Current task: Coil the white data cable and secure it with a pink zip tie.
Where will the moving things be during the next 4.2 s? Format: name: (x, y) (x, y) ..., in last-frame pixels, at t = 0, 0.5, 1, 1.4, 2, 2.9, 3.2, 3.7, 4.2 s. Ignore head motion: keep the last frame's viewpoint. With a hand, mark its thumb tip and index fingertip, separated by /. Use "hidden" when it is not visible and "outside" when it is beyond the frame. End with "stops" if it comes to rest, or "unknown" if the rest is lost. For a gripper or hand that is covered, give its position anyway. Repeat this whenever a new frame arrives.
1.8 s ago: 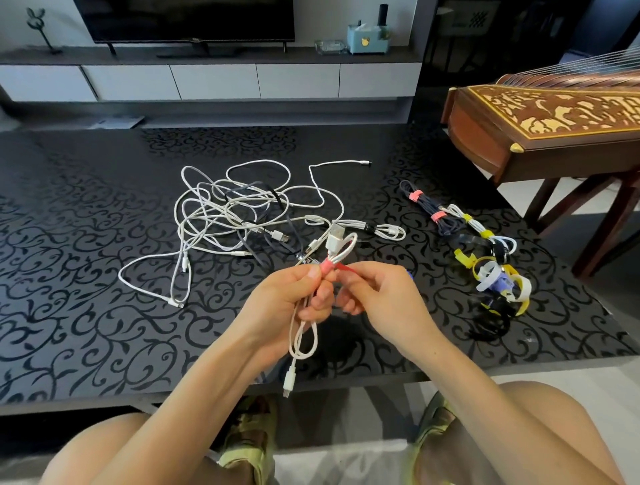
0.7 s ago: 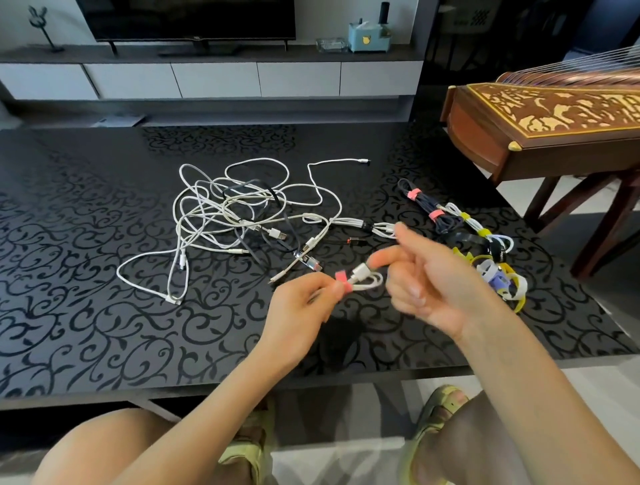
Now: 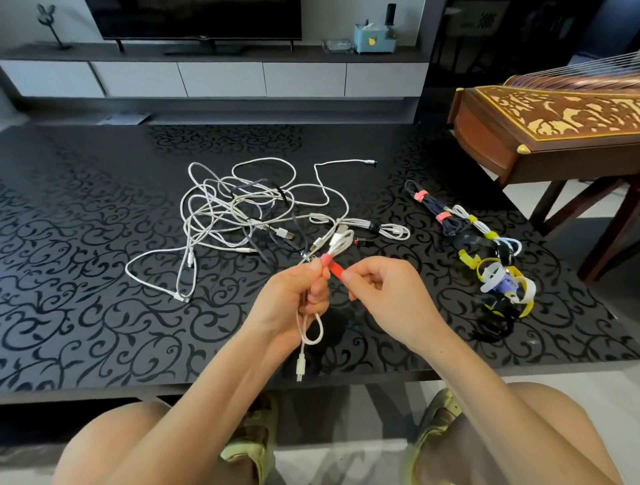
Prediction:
short coiled white data cable: (314, 295) (335, 277) (330, 288) (337, 308) (335, 335) (323, 270) (331, 288) (333, 278) (392, 249)
pink cable tie: (331, 265) (346, 270) (348, 270) hidden hidden (329, 300) (327, 312) hidden hidden
black cable tie: (494, 326) (494, 326) (494, 326) (494, 326) (494, 326) (498, 317) (499, 314) (434, 248) (431, 246)
bunch of colorful cable ties: (502, 284) (502, 284) (502, 284) (502, 284) (502, 284) (502, 284) (503, 279) (444, 262) (430, 260)
left hand: (325, 265)/(330, 270) (328, 274)/(329, 282) (346, 266)/(336, 289) (346, 296)/(340, 282) (352, 320)/(342, 291) (326, 240)/(334, 259) (353, 272)/(344, 273) (360, 263)/(360, 268) (416, 237)/(415, 249)
right hand: (343, 271)/(341, 286) (347, 271)/(337, 275) (350, 275)/(349, 287) (338, 272)/(349, 303) (336, 297)/(353, 312) (478, 307)/(473, 309) (485, 323)/(482, 309) (422, 251)/(425, 261) (409, 252)/(417, 247)

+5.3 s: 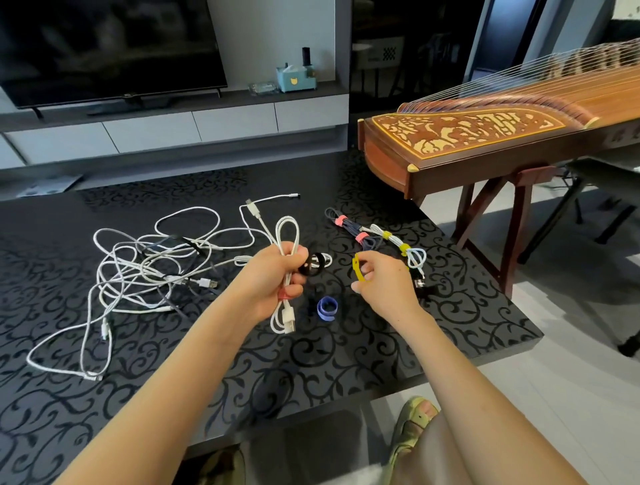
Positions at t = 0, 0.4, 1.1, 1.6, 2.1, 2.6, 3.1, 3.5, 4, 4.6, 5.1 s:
short coiled white data cable: (285, 275) (255, 308) (226, 302) (220, 321) (221, 316) (248, 310) (237, 309) (232, 305) (268, 349) (268, 356) (267, 356)
pink cable tie: (284, 294) (255, 331) hidden hidden hidden hidden hidden hidden hidden hidden hidden
black cable tie: (312, 264) (273, 291) (236, 320) (230, 321) (235, 322) (237, 329) (224, 327) (220, 321) (249, 355) (242, 359) (245, 351)
bunch of colorful cable ties: (375, 272) (373, 295) stops
left hand: (305, 255)/(301, 258) (275, 280)/(268, 287) (233, 299)/(240, 310) (235, 307)/(231, 309) (245, 309)/(239, 327) (248, 322)/(245, 336) (216, 293)/(251, 322) (213, 286)/(231, 312) (263, 326)/(252, 334) (265, 332)/(257, 343) (265, 330)/(253, 350)
right hand: (351, 283)/(356, 260) (279, 310)/(285, 299) (257, 313)/(271, 328) (240, 311)/(253, 320) (253, 310)/(254, 325) (240, 308)/(244, 327) (239, 308)/(247, 338) (251, 329)/(241, 322) (277, 314)/(286, 290) (266, 312)/(270, 334) (268, 309)/(269, 327)

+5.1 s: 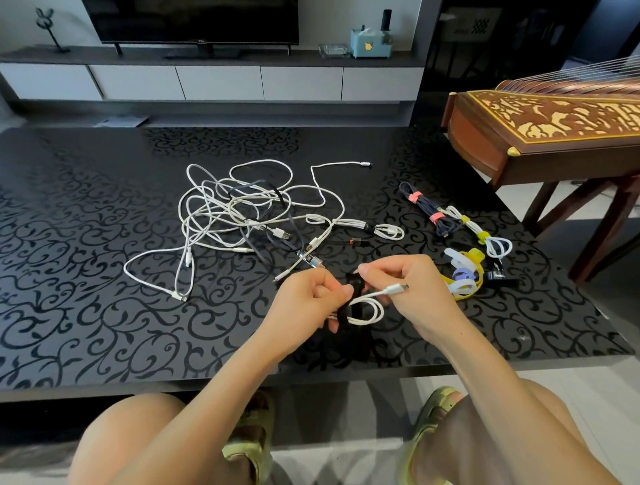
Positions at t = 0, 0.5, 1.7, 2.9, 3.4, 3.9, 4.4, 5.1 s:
short coiled white data cable: (352, 310) (351, 301) (381, 285) (300, 257) (307, 262) (314, 266) (305, 284) (336, 279)
black cable tie: (348, 298) (339, 303) (368, 261) (327, 298) (375, 278) (319, 255) (336, 263) (366, 274)
left hand: (351, 285)/(340, 301) (341, 278)/(331, 296) (360, 281)/(360, 297) (321, 244)/(319, 253) (344, 290)/(350, 286) (314, 254)/(315, 268) (322, 256)/(324, 274) (330, 272)/(336, 280)
right hand: (358, 265)/(356, 283) (354, 260)/(343, 280) (368, 229)/(364, 216) (332, 342)/(324, 334) (355, 314)/(358, 281) (416, 238)/(402, 231) (344, 266)/(328, 280) (352, 262)/(343, 284)

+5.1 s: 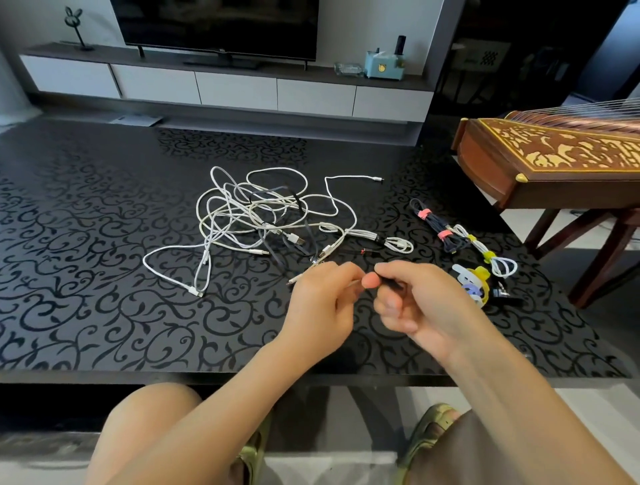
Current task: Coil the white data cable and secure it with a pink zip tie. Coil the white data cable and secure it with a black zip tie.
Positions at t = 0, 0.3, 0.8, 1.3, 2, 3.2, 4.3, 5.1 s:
short coiled white data cable: (355, 284) (351, 289) (344, 299) (343, 274) (341, 284) (385, 288) (413, 227) (413, 227)
pink cable tie: (326, 320) (330, 323) (336, 328) hidden hidden (378, 318) (426, 230) (426, 230)
black cable tie: (385, 281) (377, 279) (364, 275) (361, 269) (359, 268) hidden hidden hidden
long thick white data cable: (252, 215) (252, 215) (252, 215) (252, 215) (252, 215) (252, 215) (261, 207) (277, 153)
left hand: (350, 276)/(355, 285) (369, 288)/(348, 303) (363, 276)/(364, 291) (352, 268)/(355, 278) (352, 276)/(358, 283) (383, 315)/(374, 319) (285, 232)/(294, 225) (265, 197)/(280, 208)
right hand: (373, 269)/(365, 288) (378, 265)/(357, 289) (370, 277)/(356, 274) (365, 279)/(352, 311) (356, 262)/(349, 294) (391, 254)/(416, 293) (371, 216)/(366, 204) (320, 158)/(305, 153)

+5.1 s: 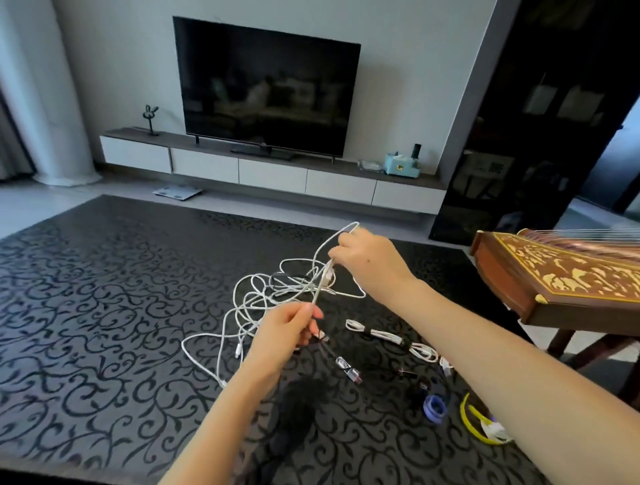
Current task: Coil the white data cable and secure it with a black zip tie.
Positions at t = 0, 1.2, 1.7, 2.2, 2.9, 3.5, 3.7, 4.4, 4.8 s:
long thick white data cable: (325, 270) (348, 81) (416, 158) (394, 338) (384, 445) (383, 394) (353, 378) (357, 397) (350, 396)
left hand: (309, 306)/(322, 319) (111, 153)/(140, 167) (199, 214)/(218, 218) (285, 281)/(295, 297) (394, 380)/(397, 366) (311, 281)/(314, 304) (234, 274)/(234, 295) (357, 366)/(357, 406) (352, 358)/(363, 376)
right hand: (358, 273)/(347, 269) (297, 82)/(303, 77) (315, 92)/(346, 99) (355, 303)/(346, 318) (357, 405)/(359, 426) (360, 398)/(381, 411) (387, 393)/(391, 403) (372, 353)/(373, 371) (369, 344)/(366, 360)

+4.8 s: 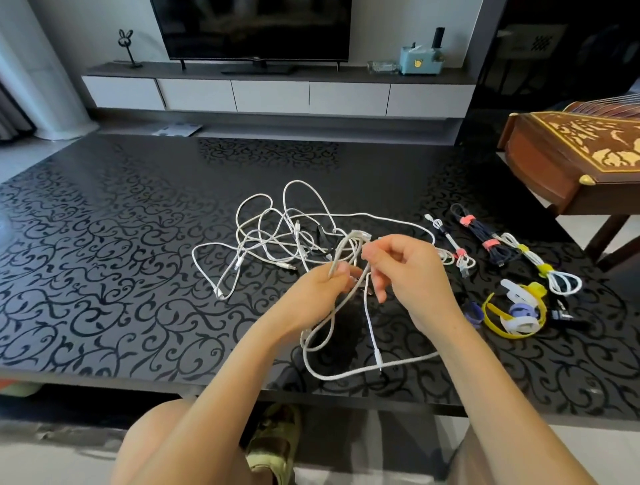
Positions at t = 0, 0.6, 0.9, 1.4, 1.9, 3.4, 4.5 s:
long thick white data cable: (338, 295) (232, 272) (275, 273) (323, 282) (319, 263) (156, 233) (268, 277)
left hand: (348, 262)/(364, 281) (212, 196)/(221, 224) (301, 228)/(290, 260) (348, 254)/(335, 281) (347, 233)/(333, 261) (123, 204)/(143, 214) (288, 229)/(285, 262)
right hand: (365, 244)/(362, 260) (346, 300)/(355, 322) (365, 257)/(365, 273) (376, 235)/(370, 226) (337, 266)/(340, 285) outside (355, 291)/(346, 287)

